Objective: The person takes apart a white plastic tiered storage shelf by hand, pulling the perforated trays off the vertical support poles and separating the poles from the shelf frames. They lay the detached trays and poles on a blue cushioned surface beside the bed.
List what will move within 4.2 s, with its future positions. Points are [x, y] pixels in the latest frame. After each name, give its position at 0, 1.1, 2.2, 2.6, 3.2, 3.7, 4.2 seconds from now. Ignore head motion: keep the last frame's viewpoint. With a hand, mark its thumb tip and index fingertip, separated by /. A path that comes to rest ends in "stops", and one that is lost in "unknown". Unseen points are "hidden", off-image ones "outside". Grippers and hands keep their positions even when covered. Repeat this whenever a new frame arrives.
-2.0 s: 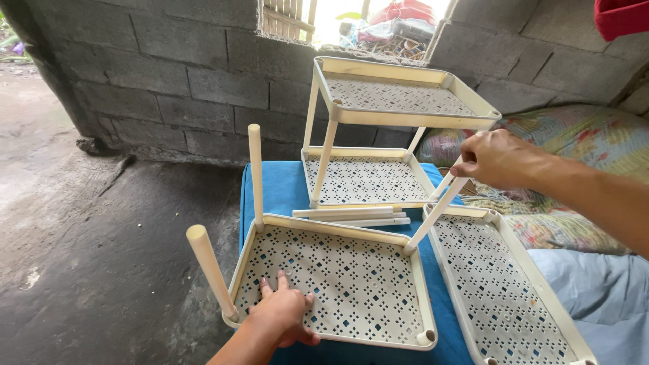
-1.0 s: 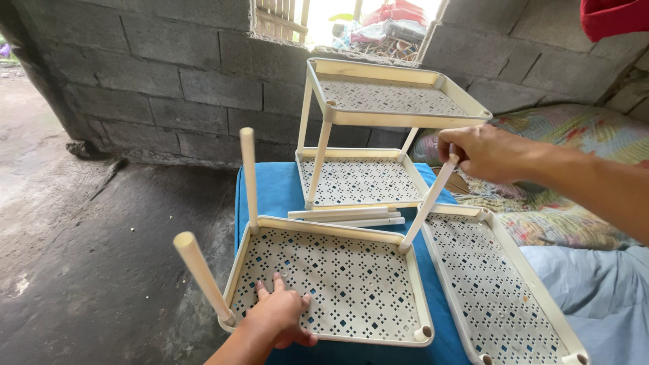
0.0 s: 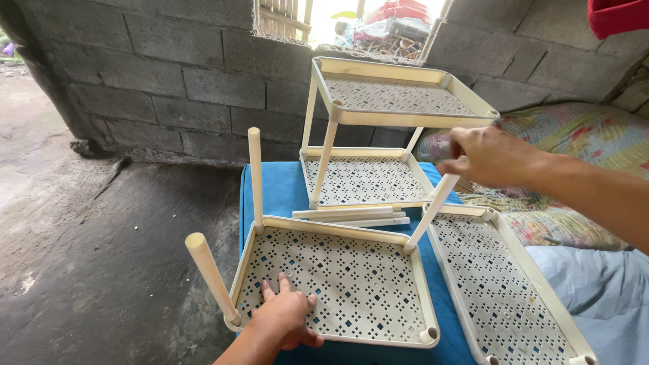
right hand: [443, 165]/[461, 158] [445, 175]/[460, 171] [448, 168]/[470, 165] [448, 169]/[467, 165] [448, 169]/[458, 161] [451, 166]/[454, 161] [451, 169]/[459, 162]

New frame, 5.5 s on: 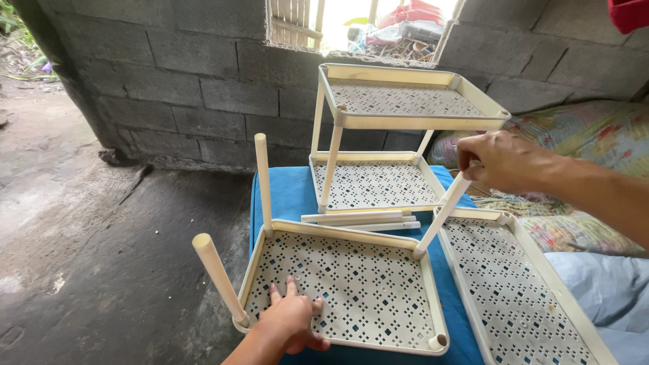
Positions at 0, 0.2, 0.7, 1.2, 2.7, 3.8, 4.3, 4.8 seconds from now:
white perforated plastic tray: [344, 289] [344, 288] [344, 291] [345, 289] [355, 302] [395, 237] [392, 248] [390, 249]
white plastic support pole: [445, 209] [448, 204] [474, 203] [469, 207] [535, 290] stops
white plastic support pole: [221, 280] [221, 280] [221, 280] [221, 280] [313, 343] [522, 319] [487, 304] [485, 305]
white plastic support pole: [265, 184] [265, 184] [265, 184] [265, 184] [223, 263] [345, 295] [347, 274] [352, 273]
left hand: [329, 353]/[323, 302] [327, 353]/[322, 302] [314, 343]/[307, 323] [248, 330]/[243, 288] [230, 217]/[248, 248] [392, 274]/[376, 310] [382, 258]/[373, 294] [383, 257]/[379, 293]
right hand: [462, 172]/[467, 170] [456, 172]/[469, 167] [472, 184]/[477, 178] [463, 175]/[469, 168] [530, 323]/[535, 313] [516, 309]/[482, 317] [514, 269]/[556, 313] [518, 276]/[553, 290]

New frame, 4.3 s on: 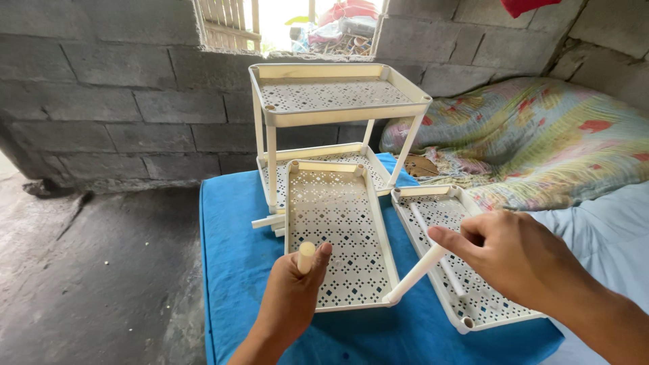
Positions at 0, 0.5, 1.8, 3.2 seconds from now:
right hand: [439, 236]/[477, 268] [444, 241]/[474, 248] [444, 252]/[471, 249] [440, 254]/[453, 247]

